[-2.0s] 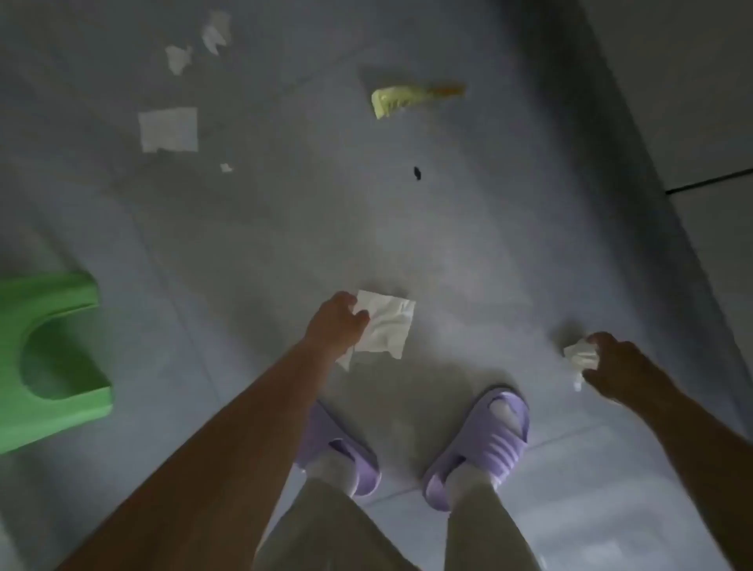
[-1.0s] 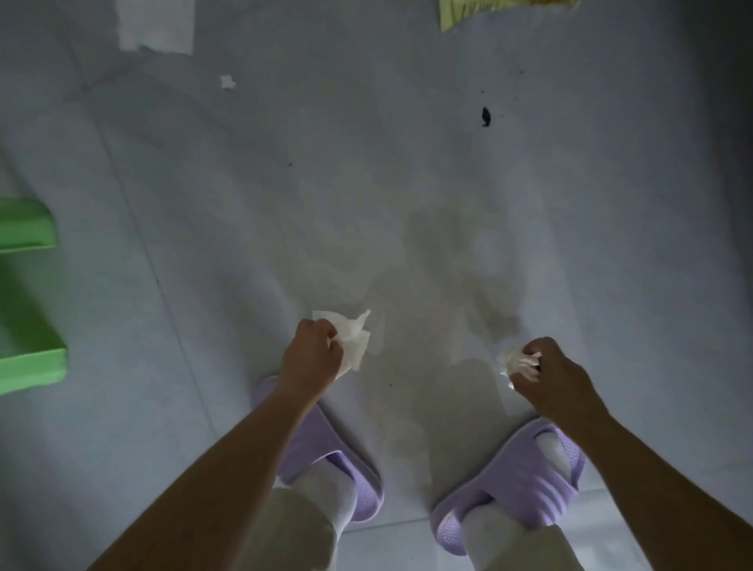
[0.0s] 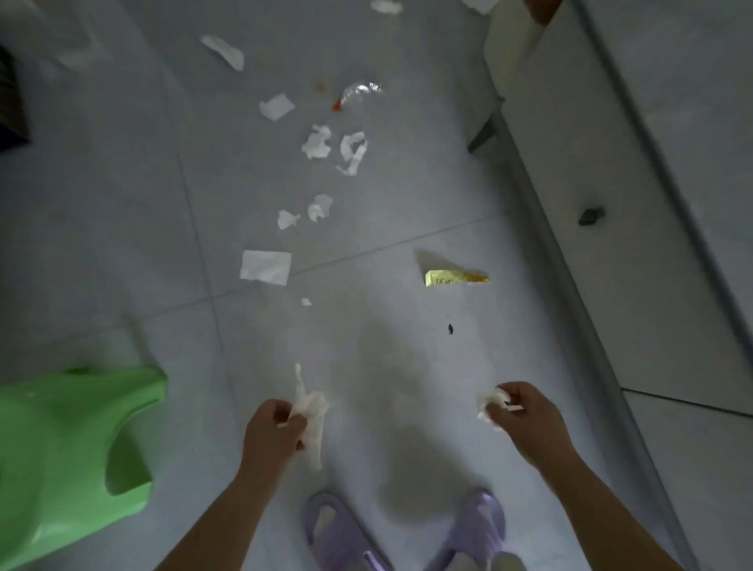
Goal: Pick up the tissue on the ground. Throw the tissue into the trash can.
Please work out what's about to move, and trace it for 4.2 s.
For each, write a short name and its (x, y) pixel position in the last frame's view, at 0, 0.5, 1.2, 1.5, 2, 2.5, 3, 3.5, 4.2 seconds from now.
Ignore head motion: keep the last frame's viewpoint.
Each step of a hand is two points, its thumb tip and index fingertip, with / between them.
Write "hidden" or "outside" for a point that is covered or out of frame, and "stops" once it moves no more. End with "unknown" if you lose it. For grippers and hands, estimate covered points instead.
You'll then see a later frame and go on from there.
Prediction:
white tissue sheet: (311, 418) (328, 306) (316, 201) (311, 154) (302, 73) outside outside outside hidden
crumpled tissue ball: (494, 405) (456, 300) (434, 295) (411, 287) hidden hidden hidden hidden hidden
yellow wrapper: (453, 278) (453, 278) (439, 280) (413, 271) (321, 48) outside hidden hidden hidden
flat rectangular tissue: (266, 266) (266, 266) (275, 272) (291, 261) (302, 61) outside outside outside hidden
left hand: (304, 417)/(296, 420) (319, 310)/(315, 310) (271, 275)/(270, 274) (284, 261)/(286, 260) (294, 82)/(305, 79) outside outside outside/(373, 11) outside
right hand: (484, 409)/(493, 399) (457, 300)/(457, 302) (447, 286)/(446, 292) (417, 288)/(415, 283) (305, 60)/(315, 40) outside outside outside (424, 30)/(428, 30)

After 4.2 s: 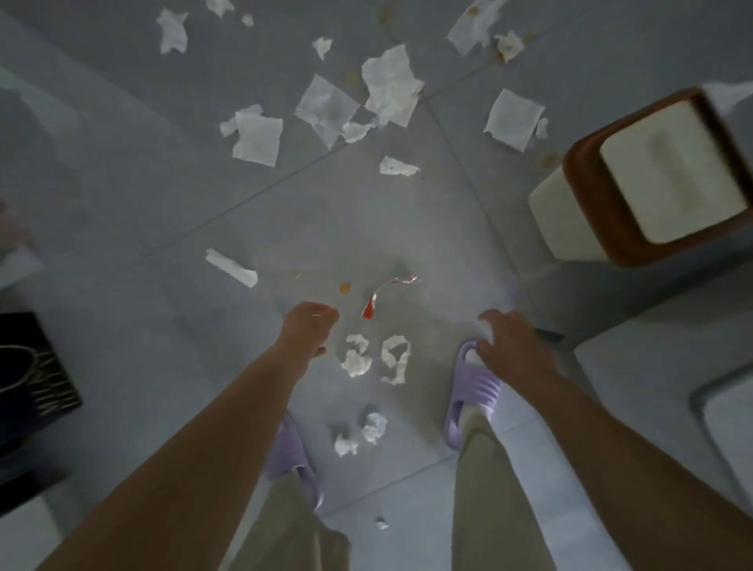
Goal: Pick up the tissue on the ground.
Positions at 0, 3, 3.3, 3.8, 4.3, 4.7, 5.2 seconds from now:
small crumpled tissue: (345, 445) hidden (390, 305) (394, 282) (396, 285) stops
small crumpled tissue: (374, 427) hidden (392, 301) (396, 278) (398, 281) stops
tiny tissue scrap: (381, 523) hidden (407, 355) hidden hidden hidden hidden
looped tissue strip: (395, 358) (395, 358) (395, 358) (401, 334) (380, 372) (387, 365) hidden

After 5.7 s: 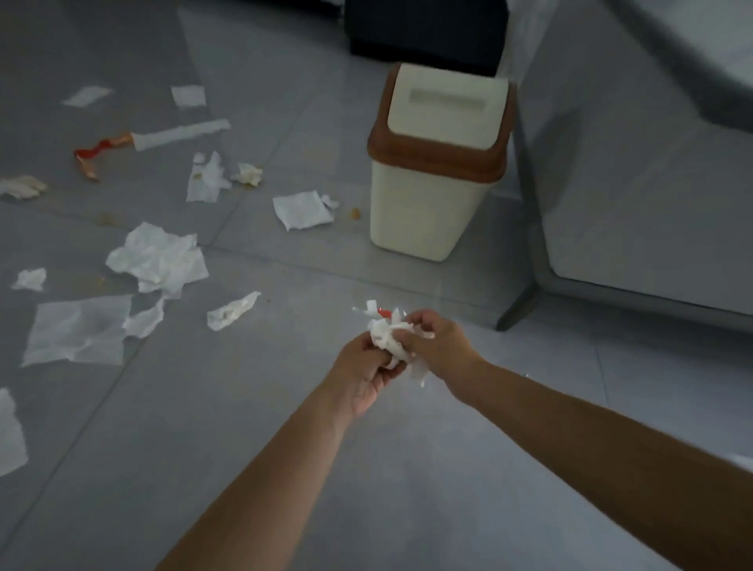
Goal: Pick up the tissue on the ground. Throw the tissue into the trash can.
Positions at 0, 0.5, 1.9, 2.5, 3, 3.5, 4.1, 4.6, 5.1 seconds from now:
red and silver wrapper: (384, 314) (346, 299) (433, 30) hidden hidden hidden hidden hidden hidden
crumpled tissue wad: (394, 339) (355, 286) (441, 96) hidden hidden hidden hidden hidden hidden
small rectangular tissue: outside outside outside outside outside outside outside outside (287, 531)
left hand: (395, 367)/(409, 338) (364, 310)/(371, 282) (237, 320)/(239, 322) (205, 353)/(211, 355) (241, 488)/(249, 479) outside outside outside (277, 532)/(270, 526)
right hand: (393, 331)/(401, 325) (362, 293)/(362, 288) (449, 92)/(442, 88) (436, 121)/(452, 135) (323, 382)/(314, 364) (291, 500)/(287, 502) outside outside (271, 505)/(279, 500)

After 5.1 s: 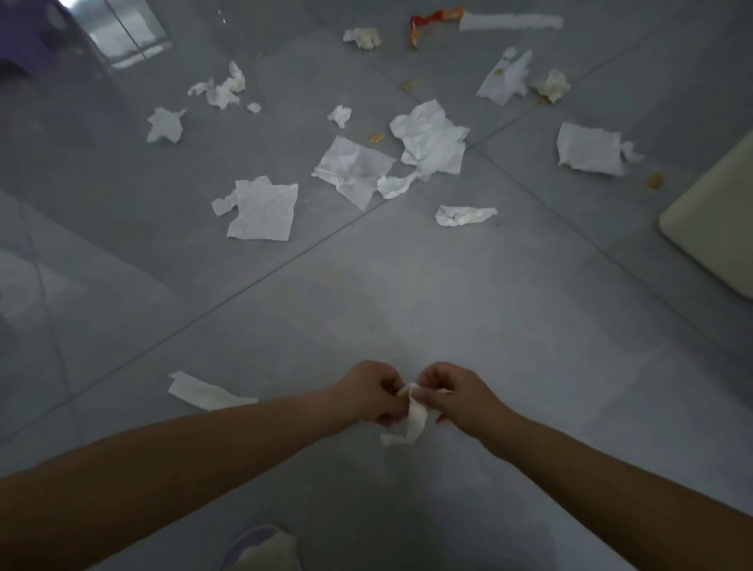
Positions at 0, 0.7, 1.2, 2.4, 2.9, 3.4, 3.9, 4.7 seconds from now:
small rectangular tissue: (409, 418) (631, 257) outside hidden hidden hidden hidden hidden
long folded tissue: (209, 394) hidden hidden hidden (292, 332) (585, 187) outside hidden
left hand: (400, 411)/(400, 403) (514, 295)/(499, 278) (534, 215)/(532, 203) unknown
right hand: (410, 389)/(418, 390) (630, 235)/(620, 231) outside unknown

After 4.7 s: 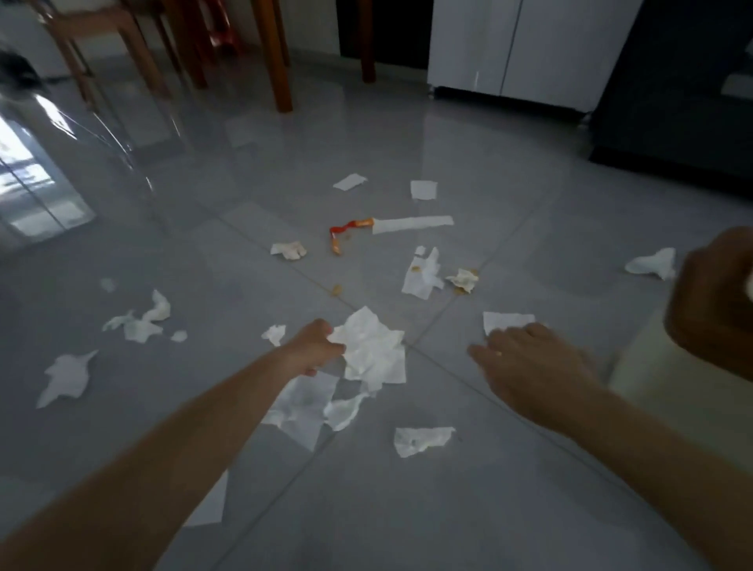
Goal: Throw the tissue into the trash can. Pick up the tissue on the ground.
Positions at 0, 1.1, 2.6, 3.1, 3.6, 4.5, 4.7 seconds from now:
wrinkled square tissue: (209, 504) (254, 417) (577, 318) outside hidden hidden hidden
thin square tissue: (302, 407) (302, 407) (536, 349) (739, 295) hidden hidden hidden
small twisted tissue: (422, 439) (345, 407) (591, 325) outside hidden hidden hidden
left hand: (345, 344)/(333, 330) (273, 400)/(271, 396) (548, 303)/(568, 309) (509, 289)/(516, 273) (466, 255)/(471, 238) (369, 350)/(356, 316) (371, 360)/(359, 329)
right hand: (504, 376)/(491, 357) (355, 417)/(355, 395) (565, 338)/(560, 334) outside outside (583, 353)/(585, 350) (580, 357)/(582, 357)

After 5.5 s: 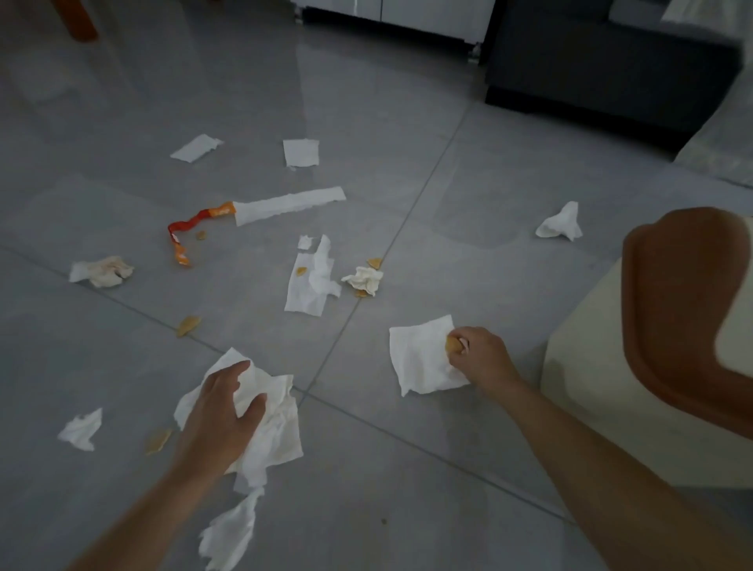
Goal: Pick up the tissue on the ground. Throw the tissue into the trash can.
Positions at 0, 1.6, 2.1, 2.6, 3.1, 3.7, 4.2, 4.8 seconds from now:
large wrinkled tissue: (253, 412) (253, 412) (253, 412) (253, 412) (253, 412) (273, 421) (306, 452) (305, 451)
narrow tissue scrap: hidden hidden hidden hidden outside (55, 510) (136, 415) (186, 384)
right hand: (455, 351)/(451, 340) outside (748, 290)/(751, 329) (353, 394)/(362, 339) (218, 538)/(192, 448) (261, 461)/(247, 462) (308, 496)/(284, 496) (303, 499)/(289, 497)

